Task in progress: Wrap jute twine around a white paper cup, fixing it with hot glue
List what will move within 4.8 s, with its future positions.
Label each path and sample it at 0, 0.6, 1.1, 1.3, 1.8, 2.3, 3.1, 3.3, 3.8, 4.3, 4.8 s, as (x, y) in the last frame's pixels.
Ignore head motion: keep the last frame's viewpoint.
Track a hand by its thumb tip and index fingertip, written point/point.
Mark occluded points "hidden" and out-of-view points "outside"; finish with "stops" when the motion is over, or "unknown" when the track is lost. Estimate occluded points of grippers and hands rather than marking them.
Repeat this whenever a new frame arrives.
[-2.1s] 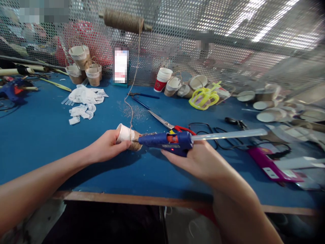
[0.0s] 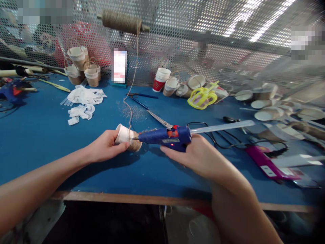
white paper cup partly wrapped in twine: (128, 138) (128, 137) (128, 136) (129, 135) (131, 139) (134, 146) (132, 149) (133, 150) (134, 150) (134, 149) (132, 143)
blue hot glue gun: (169, 137) (168, 139) (182, 111) (184, 106) (174, 116) (180, 118) stops
jute twine strand: (126, 99) (126, 99) (126, 99) (126, 99) (126, 99) (129, 99) (133, 102) (137, 104) (134, 104) (132, 104) (132, 101)
left hand: (130, 144)/(138, 137) (130, 144)/(138, 138) (129, 143)/(126, 146) (128, 143)/(124, 146) (130, 147)/(124, 150) (132, 155)/(128, 157) (131, 157)/(133, 152) (132, 158)/(133, 154) (132, 161)/(132, 157) (130, 160)/(130, 158) (128, 154)/(128, 151)
right hand: (162, 146)/(171, 152) (161, 147)/(164, 149) (176, 120)/(179, 123) (178, 112)/(182, 117) (166, 113)/(166, 119) (139, 121)/(140, 127) (147, 119)/(148, 126) (146, 119)/(147, 127) (141, 122)/(143, 132) (136, 127)/(140, 137) (136, 125)/(139, 134)

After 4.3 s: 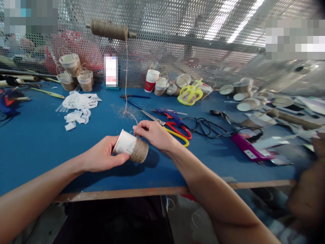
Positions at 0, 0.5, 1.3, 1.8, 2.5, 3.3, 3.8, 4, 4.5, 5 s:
white paper cup partly wrapped in twine: (132, 146) (129, 141) (119, 119) (120, 120) (132, 121) (123, 135) (126, 139) (126, 140) (127, 136) (125, 135)
blue hot glue gun: (171, 116) (171, 116) (171, 116) (171, 116) (171, 116) (171, 116) (172, 112) (172, 112) (170, 99) (159, 130)
jute twine strand: (126, 105) (126, 103) (121, 81) stops
left hand: (129, 156)/(129, 155) (127, 152)/(127, 149) (127, 124)/(129, 120) (128, 132)/(124, 118) (122, 124)/(113, 107) (124, 125)/(121, 127) (127, 130)/(124, 133) (127, 129)/(124, 132) (126, 130)/(125, 122) (124, 128)/(125, 123)
right hand: (132, 127)/(136, 135) (132, 124)/(136, 133) (131, 120)/(123, 127) (176, 117)/(177, 117) (134, 133)/(137, 115) (131, 147)/(128, 126) (172, 112)/(180, 118) (169, 116)/(178, 119) (160, 112)/(158, 116) (151, 138)/(157, 139)

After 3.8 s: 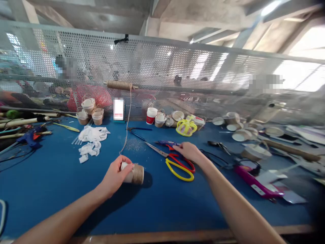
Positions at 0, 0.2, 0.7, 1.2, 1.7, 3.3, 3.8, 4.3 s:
blue hot glue gun: (172, 145) (171, 145) (168, 138) (162, 164) (160, 168) hidden (161, 172) (163, 169)
left hand: (134, 164)/(131, 166) (134, 163)/(131, 166) (133, 164)/(131, 155) (131, 162)/(131, 156) (129, 160)/(130, 156) (130, 170)/(134, 161) stops
right hand: (172, 145)/(179, 151) (170, 149)/(178, 152) (161, 149)/(159, 151) (156, 172)/(161, 174) (156, 175)/(158, 177) unknown

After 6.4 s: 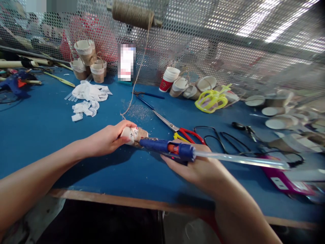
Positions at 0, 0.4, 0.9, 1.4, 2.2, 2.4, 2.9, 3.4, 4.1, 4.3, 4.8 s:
white paper cup partly wrapped in twine: (135, 136) (134, 137) (135, 139) (135, 139) (135, 138) (135, 138) (136, 139) (139, 142) (143, 150) (144, 154) (145, 156)
blue hot glue gun: (170, 148) (172, 146) (175, 139) (172, 136) (171, 134) (175, 125) (184, 114) (190, 122) stops
jute twine strand: (133, 91) (133, 91) (133, 91) (133, 91) (133, 91) (133, 91) (133, 91) (135, 89) (158, 99) (154, 101) (152, 103)
left hand: (131, 137)/(137, 129) (131, 138)/(138, 128) (131, 140)/(138, 131) (131, 140)/(138, 130) (130, 140)/(138, 130) (130, 140)/(137, 131) (130, 141)/(138, 131) (132, 151)/(144, 141) (137, 152)/(145, 133) (138, 156)/(145, 139) (138, 160)/(146, 145)
right hand: (162, 153)/(169, 158) (165, 151)/(169, 157) (167, 145)/(168, 147) (165, 143)/(169, 149) (163, 141)/(168, 146) (166, 135)/(172, 138) (181, 114)/(184, 121) (132, 124)/(127, 132) (161, 119)/(164, 126) (158, 120)/(161, 128) (153, 123)/(155, 130)

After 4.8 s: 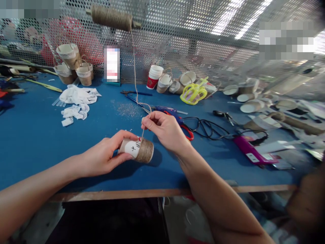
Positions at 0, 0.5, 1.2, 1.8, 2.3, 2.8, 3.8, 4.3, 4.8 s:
white paper cup partly wrapped in twine: (137, 149) (138, 147) (137, 147) (136, 148) (135, 139) (128, 130) (123, 133) (123, 133) (126, 135)
jute twine strand: (137, 100) (136, 100) (134, 98) (134, 99) (132, 98) (124, 90) stops
left hand: (131, 154)/(137, 139) (130, 154)/(137, 141) (129, 154)/(136, 140) (129, 152)/(135, 139) (127, 145)/(133, 131) (126, 136)/(124, 117) (125, 135)/(126, 124) (124, 134)/(124, 125) (124, 138)/(127, 127)
right hand: (141, 118)/(144, 124) (138, 122)/(141, 128) (135, 126)/(139, 132) (133, 126)/(138, 133) (141, 117)/(142, 124) (135, 138)/(134, 122) (131, 144)/(131, 127) (149, 112)/(149, 109) (168, 112)/(170, 111)

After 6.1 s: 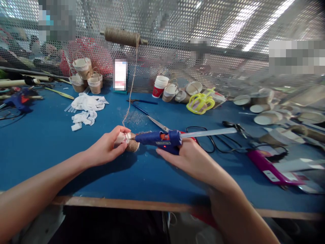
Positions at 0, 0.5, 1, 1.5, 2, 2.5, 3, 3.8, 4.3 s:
right hand: (157, 148)/(165, 154) (159, 150)/(161, 153) (159, 151)/(159, 152) (159, 146)/(173, 156) (160, 147)/(170, 156) (159, 145)/(176, 158) (159, 148)/(172, 157) (160, 149)/(170, 157) (159, 146)/(174, 160)

